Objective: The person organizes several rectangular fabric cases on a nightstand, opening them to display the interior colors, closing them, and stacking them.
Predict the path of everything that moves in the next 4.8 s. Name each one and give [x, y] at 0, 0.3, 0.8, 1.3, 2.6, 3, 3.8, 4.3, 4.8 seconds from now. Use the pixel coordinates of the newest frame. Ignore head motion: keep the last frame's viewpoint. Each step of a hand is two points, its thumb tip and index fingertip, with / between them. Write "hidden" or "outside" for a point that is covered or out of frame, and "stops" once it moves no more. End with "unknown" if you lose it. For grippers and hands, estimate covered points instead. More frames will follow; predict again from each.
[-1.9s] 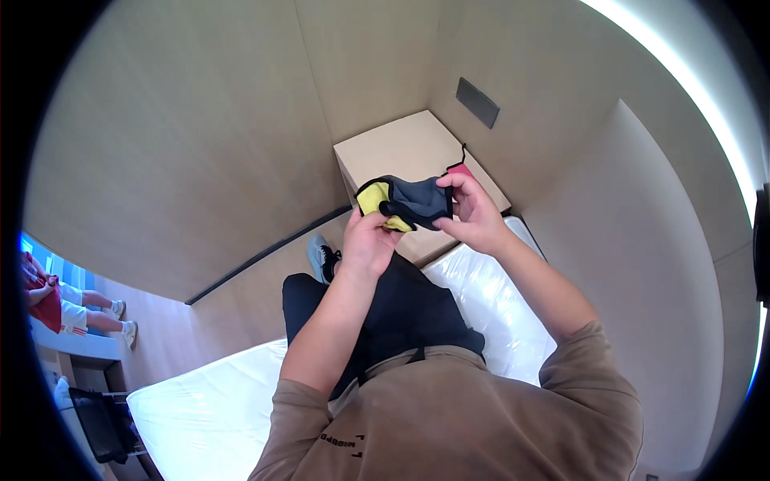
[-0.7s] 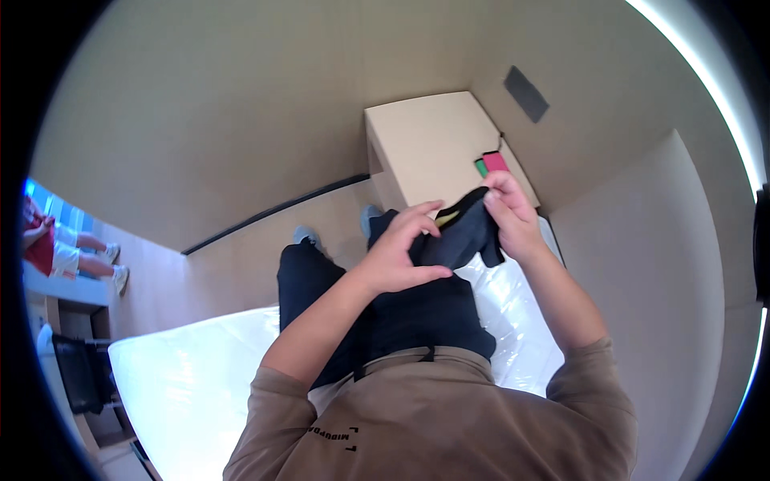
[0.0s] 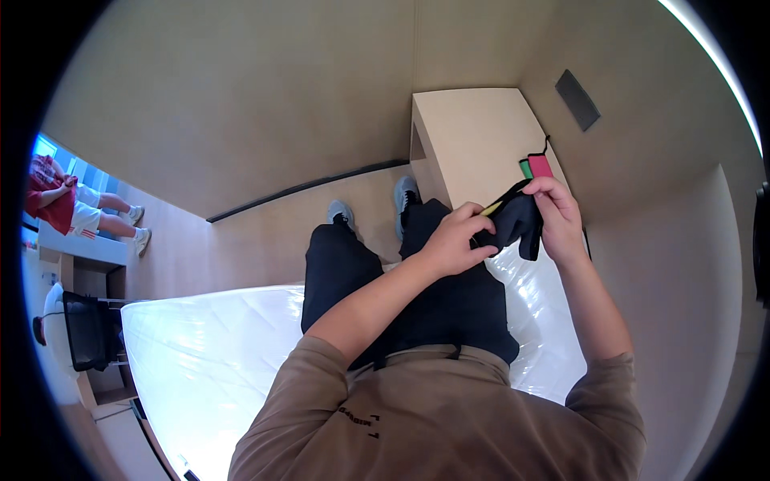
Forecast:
yellow and gray cloth: [510, 222] [508, 214] [500, 205] [495, 224] [479, 191] [481, 180] [478, 193] [469, 195] [501, 193]
left hand: [491, 253]/[490, 230] [484, 230]/[473, 209] [464, 215]/[458, 203] [454, 239]/[453, 227] [443, 208]/[446, 206] [450, 161]/[448, 148] [452, 181]/[445, 179] [441, 183]/[434, 183] [467, 175]/[459, 170]
right hand: [537, 191]/[526, 189] [537, 190]/[525, 178] [536, 192]/[535, 186] [531, 209]/[525, 193] [509, 223]/[505, 219] [517, 181]/[524, 169] [498, 199]/[500, 193] [496, 198]/[499, 192] [525, 192]/[530, 189]

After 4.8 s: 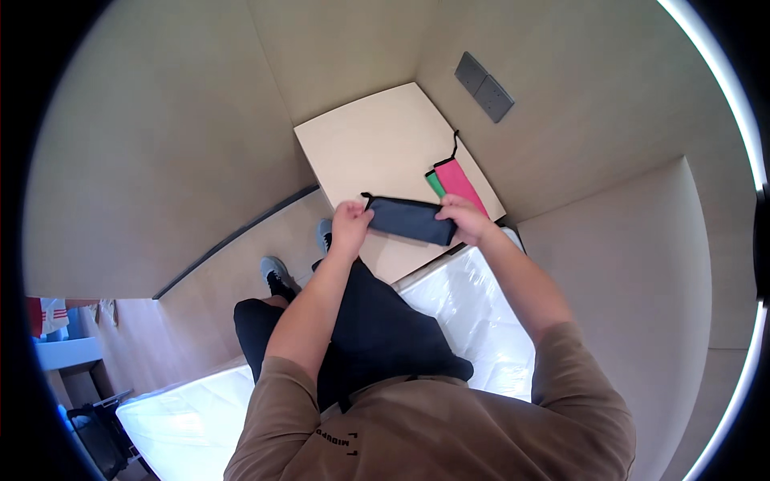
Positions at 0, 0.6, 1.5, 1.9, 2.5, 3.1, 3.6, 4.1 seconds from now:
yellow and gray cloth: [409, 220] [454, 192] [381, 216] [398, 222] [398, 232] [368, 143] [377, 214] [400, 243]
left hand: [368, 208]/[358, 205] [370, 263]/[364, 254] [372, 260]/[366, 262] [380, 259]/[375, 259] [342, 191]/[346, 189] [332, 185]/[334, 178] [353, 269]/[354, 261] [333, 210]/[332, 206]
right hand: [436, 214]/[441, 208] [473, 208]/[476, 203] [409, 234]/[413, 227] [414, 189]/[410, 195] [420, 183]/[422, 173] [423, 177]/[417, 168] [423, 268]/[422, 261] [448, 199]/[445, 189]

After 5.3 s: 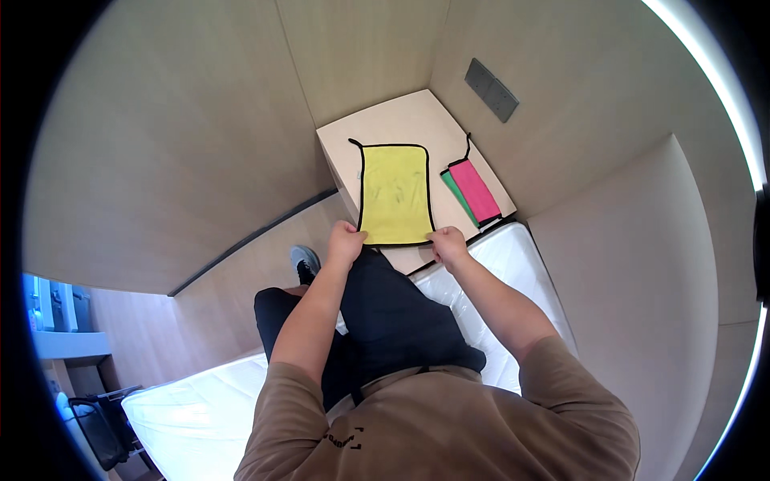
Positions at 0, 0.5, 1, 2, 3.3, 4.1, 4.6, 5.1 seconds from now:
yellow and gray cloth: [396, 195] [394, 220] [393, 217] [394, 201] [393, 198] [392, 224] stops
left hand: [362, 235]/[353, 234] [361, 262]/[360, 256] [359, 266]/[362, 257] [366, 220]/[358, 226] [371, 235]/[366, 224] [367, 247]/[365, 235] [364, 237]/[363, 233] [368, 211]/[363, 205]
right hand: [427, 236]/[433, 236] [435, 268]/[427, 263] [433, 251]/[434, 246] [421, 219]/[434, 220] [424, 220]/[428, 213] [425, 256]/[422, 246] [428, 251]/[425, 244] [428, 214]/[432, 210]

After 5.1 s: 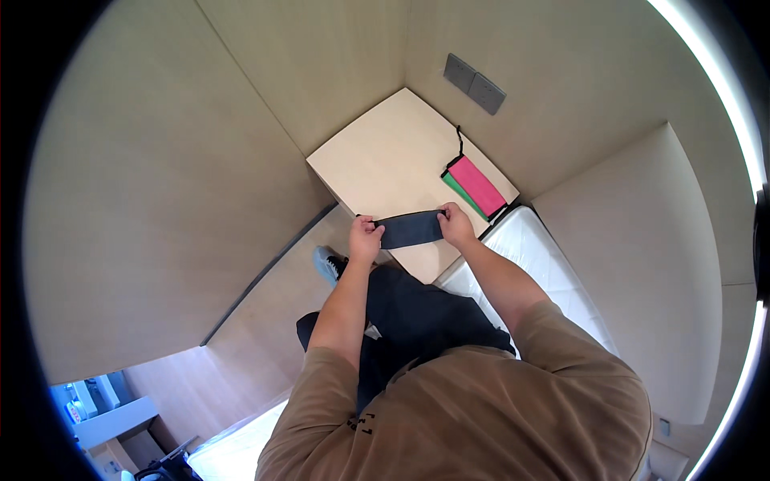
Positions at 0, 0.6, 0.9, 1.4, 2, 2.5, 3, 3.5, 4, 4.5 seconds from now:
yellow and gray cloth: [409, 228] [408, 233] [405, 235] [361, 148] stops
pink and gray cloth: [478, 186] [478, 186] [478, 186] [463, 170] [478, 178] [412, 250] [402, 334] [437, 337] [421, 300] [405, 293]
left hand: [380, 225]/[373, 220] [382, 241]/[378, 240] [370, 239]/[372, 224] [317, 213]/[299, 213] [323, 318]/[306, 312] [371, 278]/[399, 261] [390, 302]/[394, 285] [357, 318]/[372, 313] [316, 267]/[323, 266] [387, 308]/[403, 307]
right hand: [437, 215]/[441, 209] [431, 235]/[441, 226] [424, 233]/[419, 224] [454, 187]/[464, 169] [489, 191]/[491, 183] [451, 210]/[439, 215] [415, 331]/[413, 305] [480, 256]/[454, 264] [499, 211]/[473, 209] [428, 337]/[420, 328]

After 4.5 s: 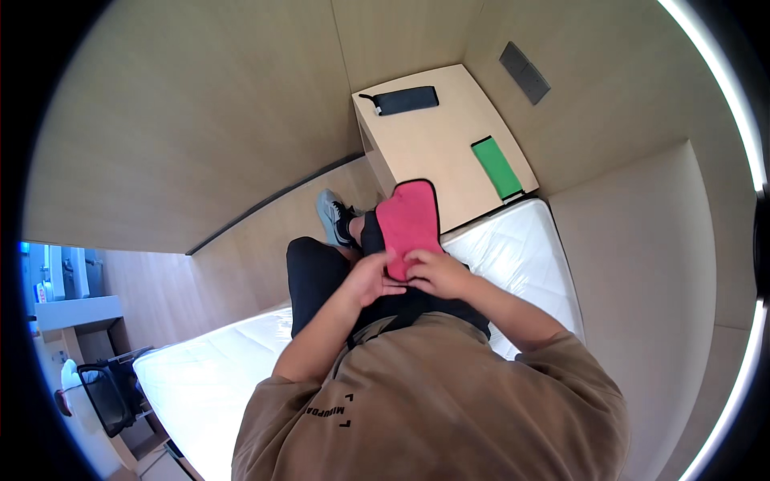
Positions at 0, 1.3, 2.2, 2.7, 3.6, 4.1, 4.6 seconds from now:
pink and gray cloth: [409, 226] [452, 104] [429, 180] [429, 181] [428, 180] [423, 193] [432, 156]
left hand: [384, 245]/[399, 252] [403, 136]/[404, 128] [398, 167]/[396, 170] [395, 171]/[392, 175] [406, 201]/[397, 201] [386, 201]/[388, 199] [391, 154]/[392, 148]
right hand: [416, 284]/[411, 272] [495, 140]/[497, 137] [452, 161]/[457, 162] [453, 164]/[459, 168] [455, 202]/[462, 211] [455, 211]/[456, 210] [462, 156]/[460, 150]

